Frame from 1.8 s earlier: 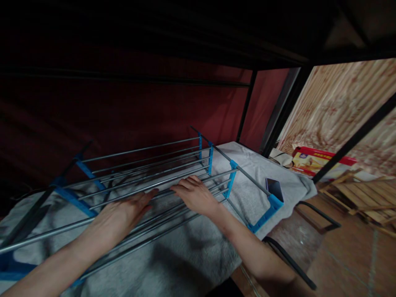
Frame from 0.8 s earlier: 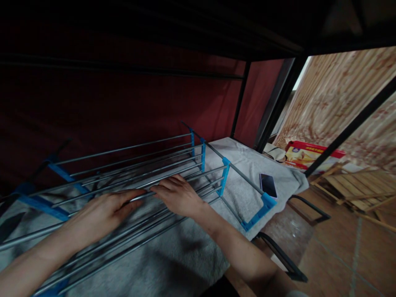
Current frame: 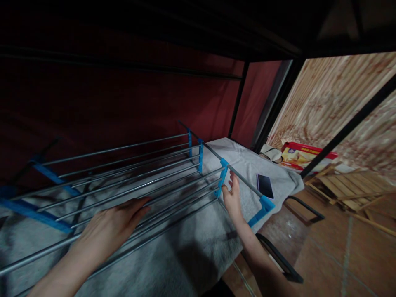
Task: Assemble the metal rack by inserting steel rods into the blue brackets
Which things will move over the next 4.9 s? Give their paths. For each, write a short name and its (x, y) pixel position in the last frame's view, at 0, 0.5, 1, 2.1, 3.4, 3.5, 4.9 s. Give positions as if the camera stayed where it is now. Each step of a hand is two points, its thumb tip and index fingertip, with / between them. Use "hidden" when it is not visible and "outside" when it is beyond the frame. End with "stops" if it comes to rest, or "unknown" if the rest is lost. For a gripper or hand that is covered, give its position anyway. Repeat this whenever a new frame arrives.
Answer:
metal rack with blue brackets: (145, 181) (145, 181) (145, 181) (136, 193) (141, 192) (140, 193) (144, 189)
left hand: (144, 207)/(149, 200) (145, 207)/(151, 200) (149, 211)/(156, 205) outside outside outside unknown
right hand: (224, 187)/(229, 172) (222, 181)/(224, 167) (200, 202)/(198, 187) (159, 207)/(149, 204) (156, 210)/(150, 203) (157, 208)/(152, 205) (178, 211)/(160, 205)

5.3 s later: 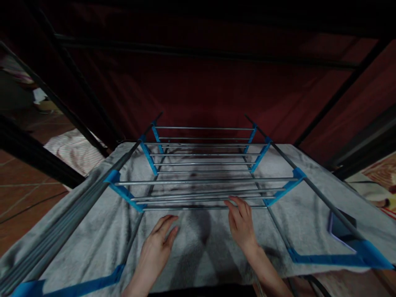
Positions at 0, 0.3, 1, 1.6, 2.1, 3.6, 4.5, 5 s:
left hand: (176, 228)/(179, 221) (167, 219)/(167, 218) (192, 216)/(198, 207) (201, 207)/(205, 203) (200, 207)/(204, 203) (200, 206)/(205, 203) (201, 207)/(204, 206) (202, 207)/(205, 206)
right hand: (233, 213)/(224, 202) (222, 204)/(212, 192) (257, 223)/(257, 213) (267, 212)/(271, 203) (270, 211)/(266, 206) stops

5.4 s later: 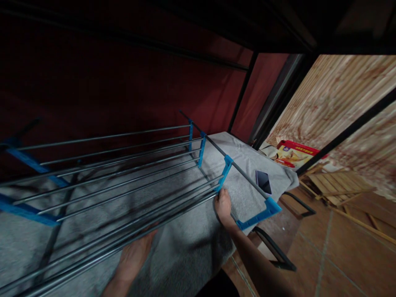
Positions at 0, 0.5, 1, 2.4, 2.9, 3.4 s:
metal rack with blue brackets: (144, 177) (145, 177) (146, 178) (140, 184) (143, 185) (145, 184)
left hand: (151, 235)/(159, 225) (152, 237)/(159, 234) (153, 240)/(156, 230) outside outside outside
right hand: (220, 197)/(217, 193) (219, 197)/(217, 193) (218, 200)/(219, 191) (168, 230)/(159, 227) (152, 235)/(145, 235) (156, 236)/(150, 235)

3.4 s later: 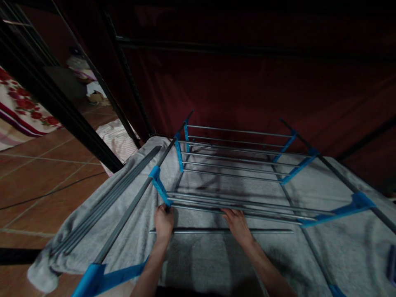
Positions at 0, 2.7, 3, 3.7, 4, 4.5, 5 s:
right hand: (225, 215)/(220, 211) (301, 229)/(307, 218) (302, 231)/(309, 221) (252, 209)/(246, 196) (246, 202)/(240, 196) stops

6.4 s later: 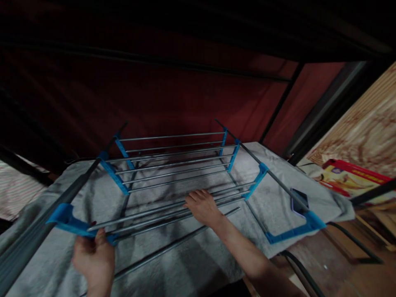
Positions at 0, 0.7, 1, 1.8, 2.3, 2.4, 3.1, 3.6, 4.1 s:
right hand: (183, 207)/(188, 206) (180, 207)/(186, 203) (180, 206)/(186, 203) (252, 187)/(253, 183) (252, 185)/(251, 187) (253, 185)/(251, 187) (252, 185)/(251, 188) stops

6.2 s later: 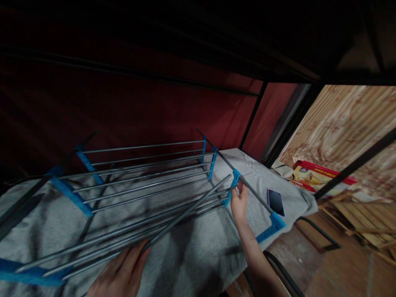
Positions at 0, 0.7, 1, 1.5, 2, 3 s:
steel rod: hidden (167, 225) (163, 220) (154, 219) (161, 212) (168, 205)
metal rack with blue brackets: (161, 186) (162, 186) (161, 187) (158, 186) (152, 191) (153, 189)
right hand: (233, 189)/(238, 178) (234, 188)/(238, 178) (233, 188)/(237, 177) (233, 192)/(239, 180) (206, 204)/(201, 193) (196, 199)/(191, 192)

